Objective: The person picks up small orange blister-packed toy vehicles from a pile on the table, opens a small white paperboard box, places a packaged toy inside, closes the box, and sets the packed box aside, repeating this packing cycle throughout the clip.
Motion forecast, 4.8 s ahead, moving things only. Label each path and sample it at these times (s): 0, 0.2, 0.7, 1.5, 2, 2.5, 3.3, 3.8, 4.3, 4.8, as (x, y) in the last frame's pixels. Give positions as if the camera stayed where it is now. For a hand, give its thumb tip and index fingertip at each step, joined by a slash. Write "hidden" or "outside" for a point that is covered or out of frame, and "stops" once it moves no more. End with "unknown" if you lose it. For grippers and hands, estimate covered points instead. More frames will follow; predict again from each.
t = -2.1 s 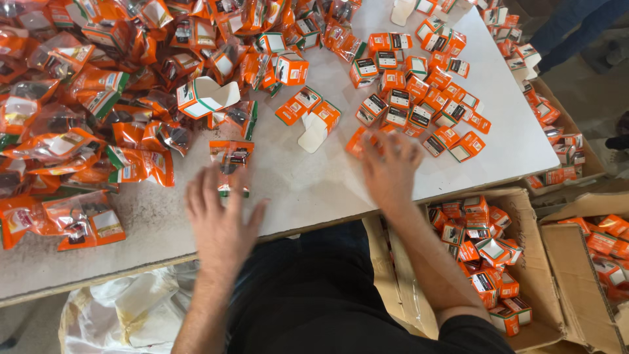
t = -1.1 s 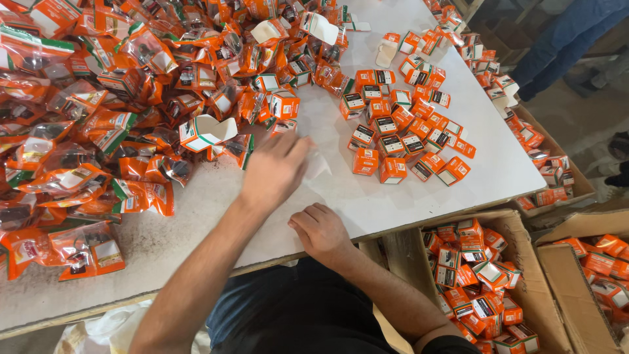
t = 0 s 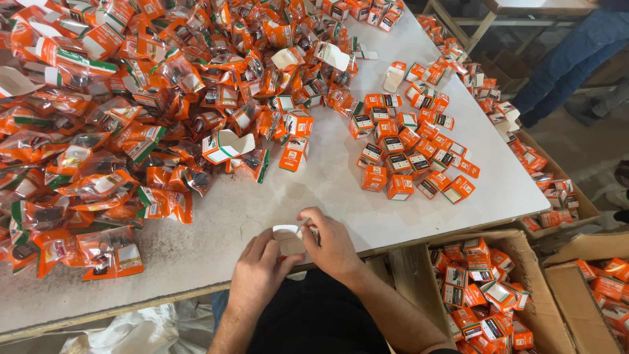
small orange carton: (289, 242) (294, 240) (291, 229) (291, 232) (293, 228) (291, 229) (296, 238) (297, 237) (351, 185) (355, 181)
orange and clear toy packet: (313, 234) (316, 236) (321, 243) (291, 237) (291, 235) (295, 238) hidden hidden hidden hidden
orange and clear toy packet: (165, 205) (165, 205) (165, 205) (165, 205) (165, 205) (165, 205) (165, 205) (165, 205) (165, 204) (280, 222)
left hand: (298, 258)/(275, 249) (299, 259)/(279, 246) (299, 251)/(287, 209) (295, 251)/(287, 227) (293, 251)/(287, 225) (289, 254)/(288, 232) (294, 253)/(276, 239) (297, 255)/(286, 235) (181, 221)/(171, 195) (228, 184)/(219, 165)
right hand: (301, 228)/(303, 215) (305, 228)/(306, 217) (323, 260)/(321, 226) (295, 252)/(292, 231) (290, 247)/(292, 224) (291, 251)/(290, 224) (299, 251)/(294, 230) (301, 249)/(294, 237) (350, 215)/(348, 196) (271, 257)/(266, 222)

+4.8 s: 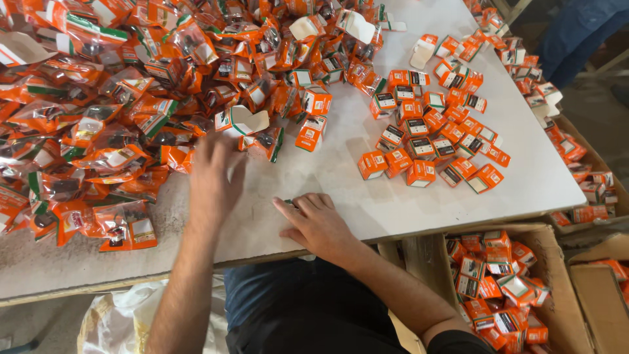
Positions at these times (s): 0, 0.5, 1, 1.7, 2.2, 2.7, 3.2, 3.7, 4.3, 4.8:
small orange carton: (239, 121) (288, 192) (307, 219) (306, 207) (305, 212) (306, 204) (309, 202) (296, 176) (298, 188) (297, 190)
orange and clear toy packet: (292, 204) (333, 227) (333, 211) (341, 215) (308, 218) (310, 205) (310, 203) hidden hidden hidden
left hand: (242, 161)/(234, 141) (287, 219)/(280, 191) (290, 237)/(290, 223) (310, 227)/(303, 194) (311, 227)/(304, 202) (311, 226)/(303, 205) (310, 227)/(306, 206) (297, 199)/(297, 182) (298, 202)/(286, 184) (298, 206)/(293, 193)
right hand: (283, 237)/(279, 202) (320, 211)/(317, 187) (321, 206)/(324, 198) (339, 224)/(357, 193) (319, 232)/(312, 203) (313, 214)/(322, 206) (315, 220)/(312, 203) (303, 187)/(300, 174) (304, 198)/(298, 183) (306, 200)/(300, 188)

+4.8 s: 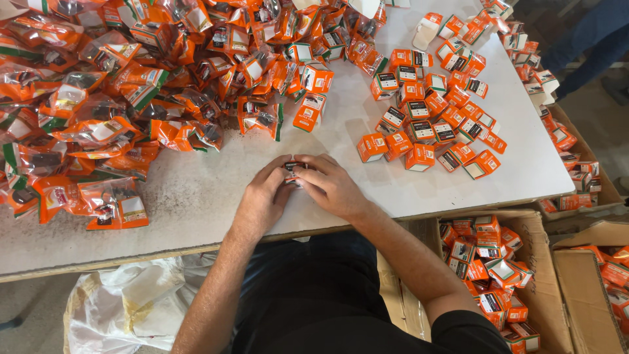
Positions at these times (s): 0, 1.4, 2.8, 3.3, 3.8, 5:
small orange carton: (293, 172) (360, 134) stops
small orange carton: (310, 112) (310, 112) (294, 190) (290, 190) (296, 182) (299, 176)
orange and clear toy packet: (115, 205) (153, 187) hidden hidden (336, 191) (300, 184)
left hand: (293, 188)/(289, 175) (174, 201)/(174, 180) (284, 185)/(275, 189) (275, 186)/(266, 182) (296, 201)/(288, 171) (296, 208)/(295, 181)
right hand: (301, 182)/(295, 170) (329, 160)/(331, 143) (307, 175)/(305, 170) (304, 176)/(301, 171) (335, 190)/(336, 172) (301, 204)/(303, 174)

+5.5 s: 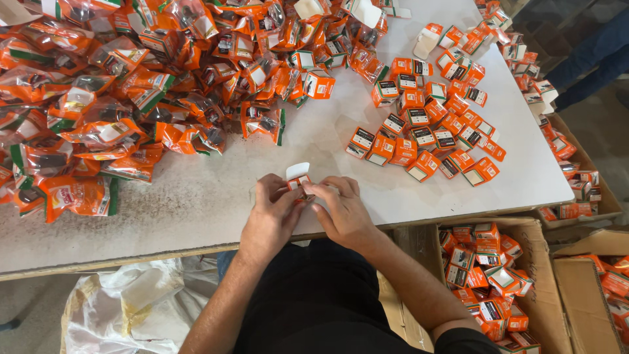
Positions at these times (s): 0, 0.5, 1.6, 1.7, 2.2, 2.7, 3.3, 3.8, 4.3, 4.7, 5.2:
small orange carton: (360, 143) (360, 143) (360, 143) (360, 143) (369, 102) stops
small orange carton: (299, 183) (299, 185) (299, 191) (302, 191) (372, 124) (377, 122) stops
small orange carton: (317, 86) (317, 86) (317, 86) (317, 86) (317, 75) (199, 139) (288, 189) (304, 197) (297, 199) (305, 187) (295, 183)
orange and clear toy packet: (262, 123) (262, 123) (262, 123) (262, 123) (262, 123) (246, 128) (340, 189) (328, 200) (329, 199) (329, 198) (301, 177)
left hand: (304, 206)/(301, 190) (298, 195)/(288, 179) (287, 219)/(295, 203) (287, 220)/(299, 200) (331, 90)/(349, 64) (186, 162)/(167, 135) (288, 213)/(260, 175) (289, 218)/(309, 192) (297, 226)/(283, 207) (301, 210)/(298, 179) (298, 215)/(289, 174)
right hand: (316, 207)/(312, 186) (310, 192)/(304, 173) (307, 210)/(301, 195) (309, 209)/(307, 195) (366, 131)/(370, 120) (255, 153)/(240, 129) (330, 188)/(322, 174) (312, 191)/(307, 180) (310, 189)/(314, 189) (324, 212)/(331, 167) (312, 210)/(297, 187)

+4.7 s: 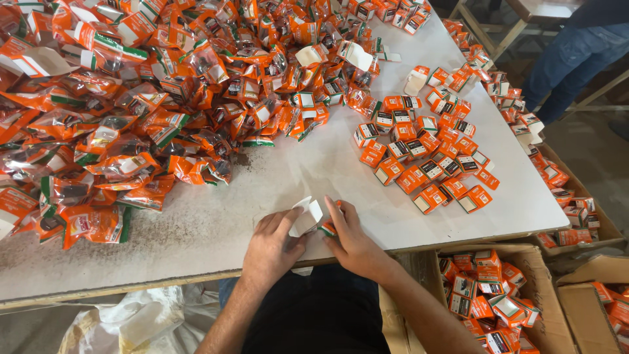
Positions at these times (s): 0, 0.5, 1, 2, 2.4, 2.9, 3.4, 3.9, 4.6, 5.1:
small orange carton: (306, 216) (296, 212) (301, 221) (303, 213) (304, 227) (304, 223) (305, 224) (312, 218) (308, 220) (371, 171)
orange and clear toy packet: (328, 226) (300, 206) (305, 225) hidden hidden hidden hidden hidden hidden hidden
orange and clear toy packet: hidden hidden hidden hidden hidden hidden (288, 121) (288, 121) (288, 121) (308, 152)
left hand: (301, 239)/(299, 208) (299, 244)/(290, 203) (301, 244)/(298, 214) (299, 242)/(299, 226) (295, 237)/(288, 231) (300, 238)/(290, 224) (299, 243)/(299, 233) (300, 222)/(312, 187) (300, 237)/(302, 206) (311, 152)/(307, 149)
right hand: (324, 241)/(331, 197) (312, 238)/(298, 215) (309, 214)/(307, 207) (309, 237)/(303, 220) (306, 239)/(303, 221) (305, 232)/(306, 222) (305, 243)/(303, 226) (325, 233)/(320, 221) (315, 242)/(310, 232) (331, 212)/(344, 183)

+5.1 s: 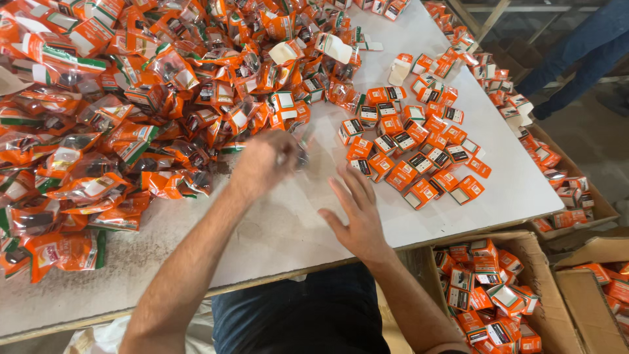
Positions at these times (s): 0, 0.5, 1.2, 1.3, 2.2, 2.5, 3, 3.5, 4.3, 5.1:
small orange carton: (283, 106) (285, 105) (291, 228) (286, 236) (284, 230) (283, 226) (286, 225) (284, 222) (288, 219) (293, 227)
orange and clear toy packet: (293, 153) (279, 220) (304, 238) (302, 235) hidden hidden (327, 232) (287, 226) (287, 225) hidden
left hand: (297, 153)/(293, 150) (290, 114)/(284, 106) (277, 244)/(276, 237) (276, 241)/(283, 229) (269, 249)/(271, 232) (294, 250)/(274, 238) (290, 240)/(279, 212) (290, 241)/(282, 218) (290, 242)/(273, 216) (290, 245)/(285, 235)
right hand: (322, 212)/(333, 182) (270, 248)/(276, 208) (287, 236)/(292, 209) (288, 230)/(288, 209) (297, 215)/(303, 214) (295, 214)/(299, 213) (333, 238)/(335, 216) (295, 240)/(287, 224) (295, 241)/(290, 218) (300, 235)/(302, 206)

